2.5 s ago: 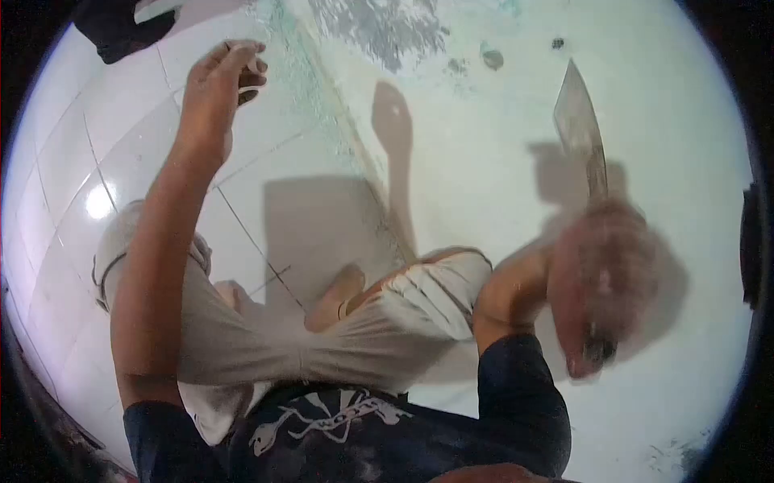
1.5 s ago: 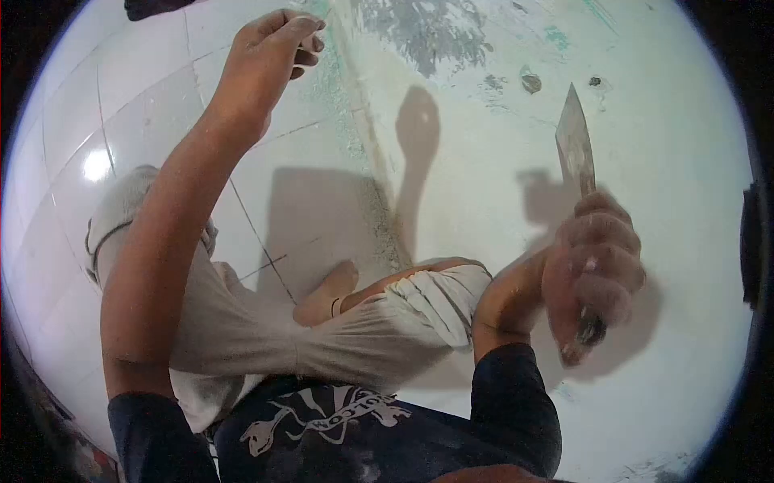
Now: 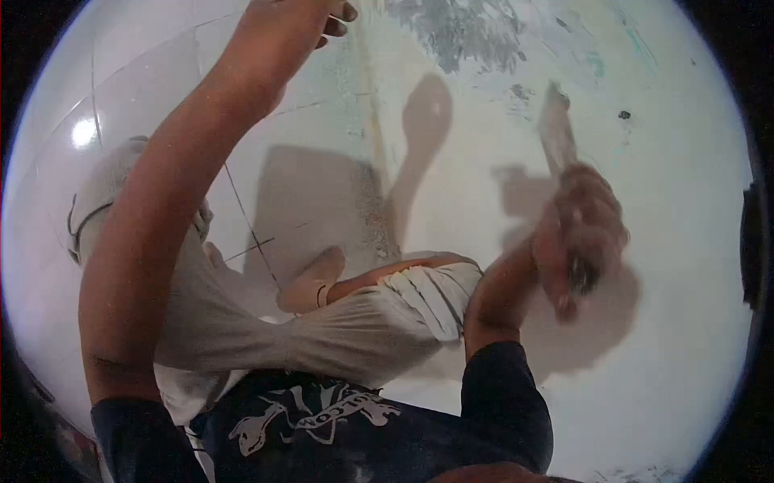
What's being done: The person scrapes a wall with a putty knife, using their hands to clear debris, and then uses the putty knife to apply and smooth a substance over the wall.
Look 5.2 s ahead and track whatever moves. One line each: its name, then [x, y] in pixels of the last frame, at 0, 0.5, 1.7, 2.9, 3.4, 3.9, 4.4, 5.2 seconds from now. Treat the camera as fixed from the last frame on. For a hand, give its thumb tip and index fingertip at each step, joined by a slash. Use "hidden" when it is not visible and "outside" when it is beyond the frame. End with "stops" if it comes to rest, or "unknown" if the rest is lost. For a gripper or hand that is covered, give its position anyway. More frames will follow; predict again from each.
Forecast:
metal putty knife with dark handle: [567, 169] [626, 246] [651, 270] [636, 251] [633, 215] [625, 206] [620, 206] [648, 216]
left hand: outside/[358, 4] outside [375, 7]/[374, 12] [354, 16]/[357, 22] [350, 18]/[351, 22] [358, 5]/[360, 15] [360, 5]/[362, 12] [352, 4]/[361, 13]
right hand: [569, 309]/[573, 247] [589, 380]/[605, 316] [620, 360]/[618, 368] [620, 314]/[619, 316] [606, 331]/[609, 326] [632, 262]/[621, 263] [622, 324]/[618, 262] [611, 379]/[633, 306]

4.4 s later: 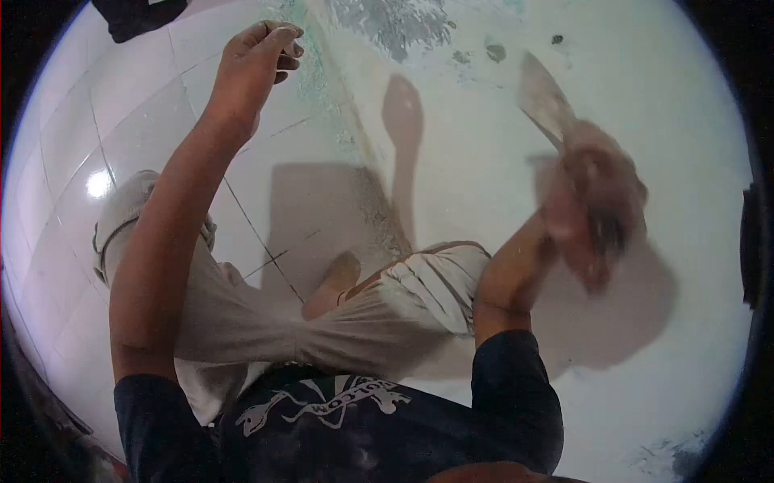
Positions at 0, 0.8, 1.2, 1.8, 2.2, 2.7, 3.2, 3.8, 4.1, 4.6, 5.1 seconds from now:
metal putty knife with dark handle: [568, 136] [601, 136] [587, 129] [564, 118] [549, 106] [563, 122] [570, 128] [572, 136] [552, 107] [563, 114] [551, 105]
left hand: [291, 32]/[300, 36] [282, 33]/[297, 37] [278, 24]/[291, 28] [275, 24]/[291, 28] [278, 23]/[292, 26] [281, 24]/[294, 28] [280, 23]/[294, 28] [290, 25]/[303, 27] [289, 21]/[304, 26] [295, 20]/[308, 25] [303, 23]/[316, 28]
right hand: [606, 268]/[589, 201] [609, 338]/[608, 241] [592, 332]/[604, 223] [585, 317]/[591, 235] [611, 299]/[609, 202] [559, 293]/[567, 197] [586, 297]/[594, 222] [586, 277]/[572, 174] [581, 304]/[583, 222] [573, 292]/[577, 201] [581, 333]/[583, 247]

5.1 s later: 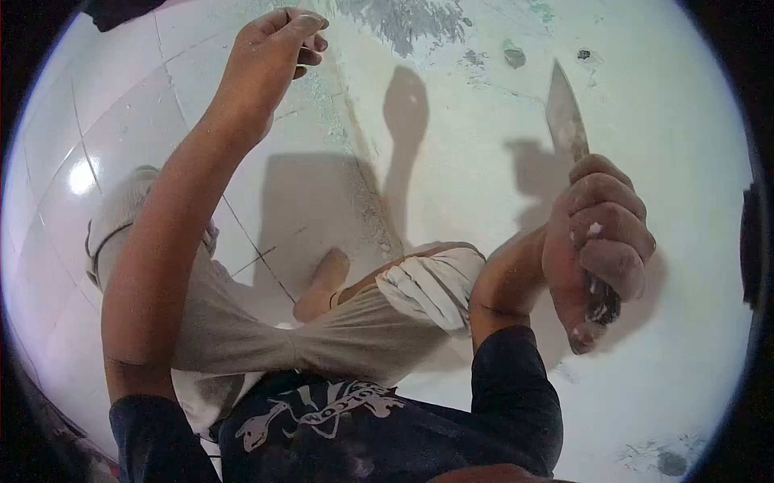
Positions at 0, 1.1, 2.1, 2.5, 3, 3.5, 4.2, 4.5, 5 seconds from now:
metal putty knife with dark handle: [579, 152] [573, 157] [570, 161] [553, 140] [567, 169] [538, 139] [551, 149] [526, 130] [539, 150]
left hand: [318, 21]/[330, 27] [311, 16]/[321, 20] [312, 23]/[324, 27] [311, 20]/[322, 29] [302, 11]/[313, 23] [305, 12]/[313, 28] [301, 16]/[309, 30] [315, 19]/[320, 36] [310, 19]/[317, 34]
right hand: [580, 366]/[589, 291] [607, 291]/[587, 220] [591, 317]/[589, 245] [583, 285]/[577, 196] [574, 310]/[577, 217] [594, 297]/[578, 208] [564, 291]/[556, 212] [565, 300]/[565, 214] [556, 273]/[549, 202]

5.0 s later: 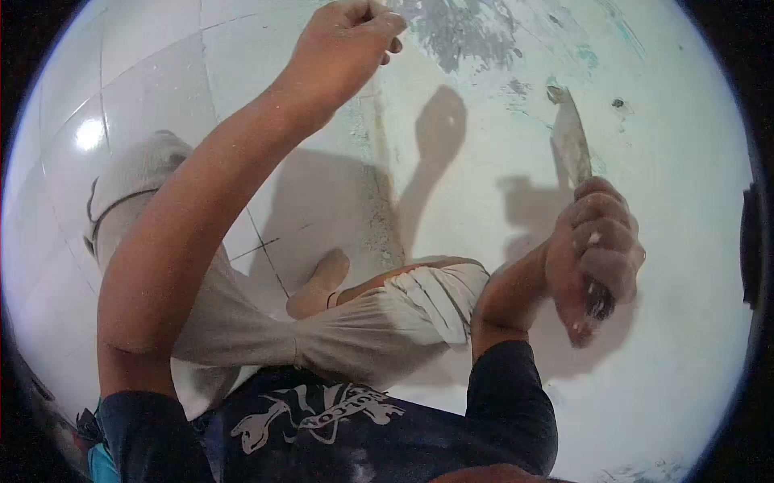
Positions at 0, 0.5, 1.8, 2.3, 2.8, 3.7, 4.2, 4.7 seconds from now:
metal putty knife with dark handle: [582, 181] [564, 151] [480, 176] [471, 167] [469, 172] [419, 60] [411, 81] [505, 139]
left hand: [393, 17]/[393, 32] [396, 16]/[393, 33] [447, 148]/[439, 151] [448, 167]/[458, 162] [466, 175]/[478, 191] [426, 69]/[401, 76] [410, 128]/[408, 121] [484, 196]/[483, 201]
right hand: [587, 285]/[580, 227] [594, 259]/[581, 204] [448, 198]/[479, 176] [447, 209]/[464, 172] [447, 190]/[476, 156] [385, 253]/[393, 211] [440, 278]/[451, 236] [529, 275]/[542, 247]

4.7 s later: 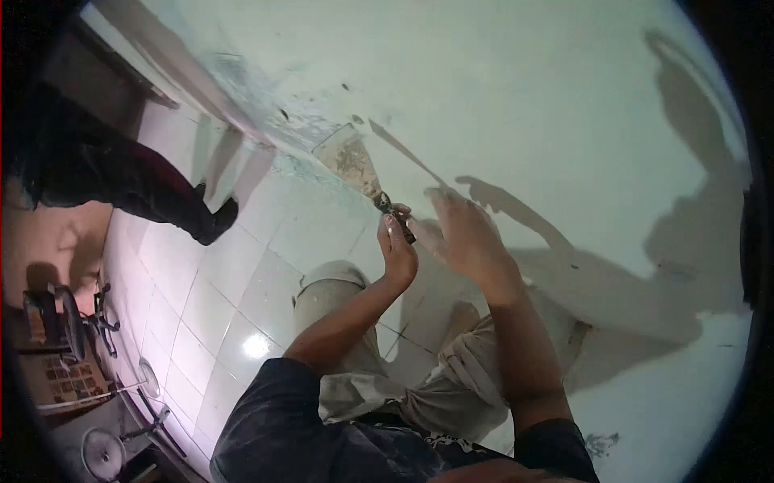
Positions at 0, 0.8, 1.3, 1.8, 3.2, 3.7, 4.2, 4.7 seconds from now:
metal putty knife with dark handle: [369, 186] [440, 185] [429, 174] [416, 165] [424, 176] [426, 176] [420, 173] [423, 169]
left hand: [388, 215]/[406, 212] [437, 214]/[447, 240] [432, 210]/[436, 239] [420, 206]/[423, 234] [426, 202]/[435, 229] [426, 200]/[428, 227] [419, 196]/[424, 222] [422, 194]/[427, 222]
right hand: [417, 228]/[436, 200] [422, 168]/[420, 160] [412, 154]/[409, 163] [402, 152]/[400, 160] [437, 126]/[396, 155] [439, 123]/[410, 155] [431, 122]/[403, 153] [433, 122]/[404, 153]

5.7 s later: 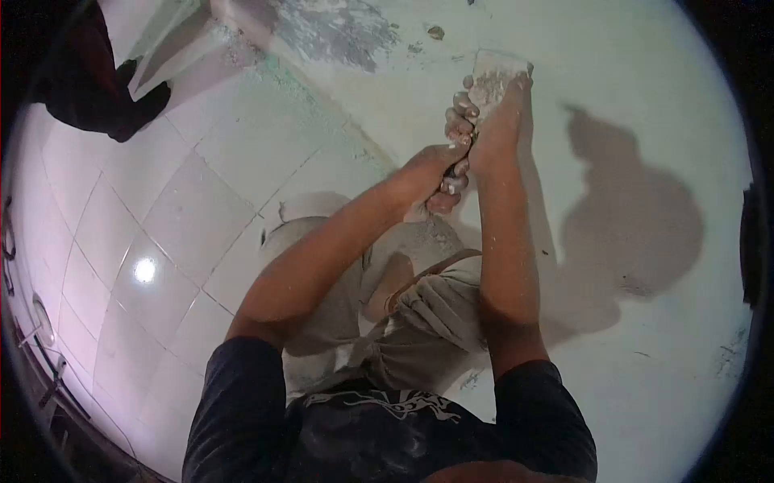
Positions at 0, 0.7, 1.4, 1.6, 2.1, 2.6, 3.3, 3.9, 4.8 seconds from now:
metal putty knife with dark handle: [484, 116] [472, 119] [470, 100] [475, 116] [479, 103] [482, 110] [481, 103] [486, 100] [495, 120]
left hand: [467, 140]/[457, 171] [457, 143]/[448, 173] [457, 122]/[450, 156] [465, 137]/[452, 171] [465, 124]/[455, 159] [466, 126]/[455, 159] [464, 131]/[451, 163] [469, 133]/[455, 162] [473, 142]/[455, 173]
right hand: [526, 79]/[472, 88] [513, 82]/[460, 96] [506, 59]/[455, 77] [517, 78]/[463, 92] [520, 73]/[466, 83] [529, 70]/[471, 82] [530, 69]/[471, 77] [535, 75]/[477, 74] [544, 97]/[487, 97]

